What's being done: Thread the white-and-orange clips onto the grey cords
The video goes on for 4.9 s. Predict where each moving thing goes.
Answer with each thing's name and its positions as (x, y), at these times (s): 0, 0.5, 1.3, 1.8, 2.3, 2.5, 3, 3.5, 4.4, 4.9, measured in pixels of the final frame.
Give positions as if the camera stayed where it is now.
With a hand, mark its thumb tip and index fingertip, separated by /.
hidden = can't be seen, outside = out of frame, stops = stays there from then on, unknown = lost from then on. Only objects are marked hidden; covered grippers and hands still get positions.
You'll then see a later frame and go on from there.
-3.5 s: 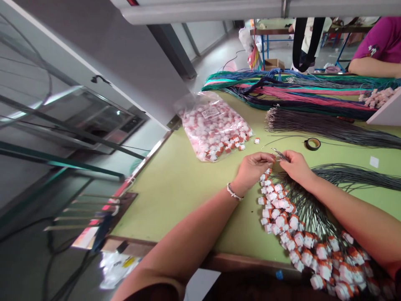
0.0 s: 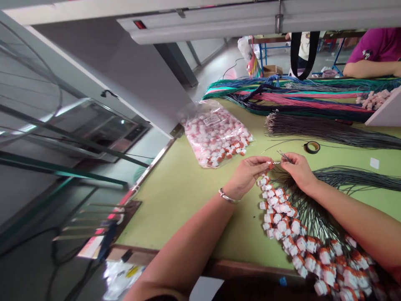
white-and-orange clip: hidden hidden hidden hidden hidden hidden hidden hidden (242, 149) (252, 156)
left hand: (270, 165)/(270, 161) (276, 167)/(274, 170) (270, 167)/(266, 163) (270, 169)/(266, 166) (269, 173)/(269, 179) (273, 171)/(267, 177) (277, 169)/(271, 174) (276, 169)/(269, 174) (246, 152)/(248, 150) (254, 156)/(255, 155)

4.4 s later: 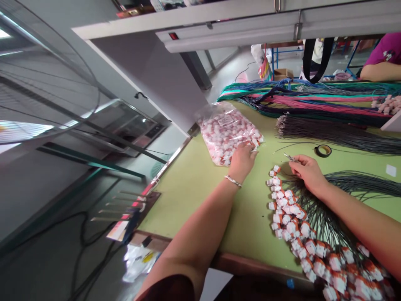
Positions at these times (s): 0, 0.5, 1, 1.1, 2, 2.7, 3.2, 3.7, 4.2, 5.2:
white-and-orange clip: (254, 149) (263, 156) (279, 166) (280, 165) (279, 165) (282, 167) (283, 169) (280, 177) hidden hidden
white-and-orange clip: hidden hidden hidden hidden hidden hidden hidden hidden (246, 147) (284, 167)
left hand: (257, 152)/(258, 150) (266, 157)/(266, 155) (280, 166)/(281, 161) (279, 165)/(280, 161) (282, 167)/(281, 163) (285, 170)/(283, 166) (284, 170)/(282, 166) (285, 182)/(287, 178) (249, 153)/(254, 150) (286, 168)/(287, 166)
right hand: (289, 163)/(292, 166) (290, 166)/(290, 167) (291, 169)/(292, 171) (292, 170)/(292, 172) (291, 174)/(291, 174) (289, 174)/(288, 171) (289, 174)/(289, 173) (293, 160)/(294, 163) (288, 164)/(291, 167) (291, 168)/(292, 170)

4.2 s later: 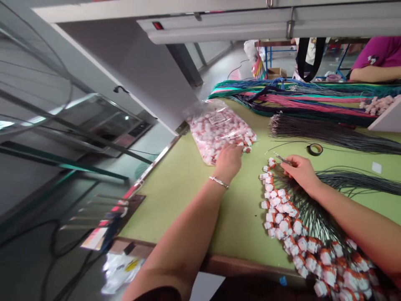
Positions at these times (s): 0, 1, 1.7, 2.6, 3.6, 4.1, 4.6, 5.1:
white-and-orange clip: (239, 147) (277, 166) (276, 168) (279, 169) (284, 198) hidden hidden hidden
white-and-orange clip: (247, 150) (247, 150) (247, 150) (247, 150) (247, 150) (252, 154) (276, 166) (276, 166)
left hand: (242, 153)/(247, 150) (279, 167)/(279, 165) (277, 168)/(275, 166) (282, 168)/(279, 169) (286, 199)/(288, 198) (252, 157)/(258, 152) (279, 168)/(277, 168) (279, 167)/(277, 168)
right hand: (281, 164)/(284, 166) (284, 168)/(285, 170) (286, 169)/(289, 171) (284, 170)/(287, 171) (289, 158)/(290, 161) (285, 163)/(286, 166) (283, 166)/(285, 169) (282, 169)/(285, 173)

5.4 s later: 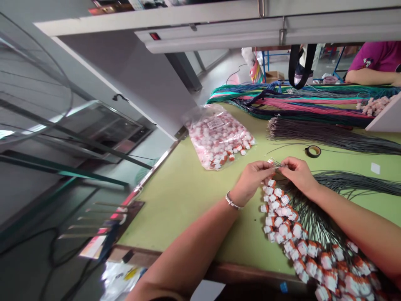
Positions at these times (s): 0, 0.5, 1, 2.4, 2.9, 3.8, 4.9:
white-and-orange clip: hidden hidden hidden hidden hidden (257, 158) (274, 171)
left hand: (277, 170)/(274, 172) (269, 165)/(270, 164) (270, 166)/(273, 165) (277, 168)/(274, 170) (280, 176)/(279, 175) (257, 158)/(259, 156) (275, 173)/(277, 173)

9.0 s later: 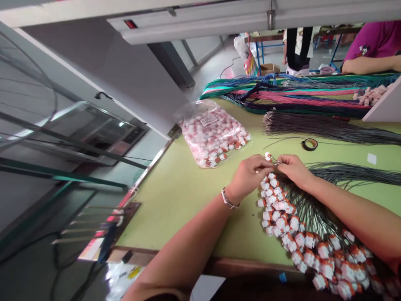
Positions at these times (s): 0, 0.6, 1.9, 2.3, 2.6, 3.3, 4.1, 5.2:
white-and-orange clip: hidden hidden (235, 152) (267, 163) (271, 164) (268, 161) (269, 164) (272, 164)
left hand: (274, 170)/(273, 169) (274, 167)/(270, 166) (238, 155)/(240, 152) (275, 168)/(275, 164) (276, 167)/(275, 166) (268, 160)/(270, 162) (271, 163)/(268, 164) (275, 164)/(272, 163)

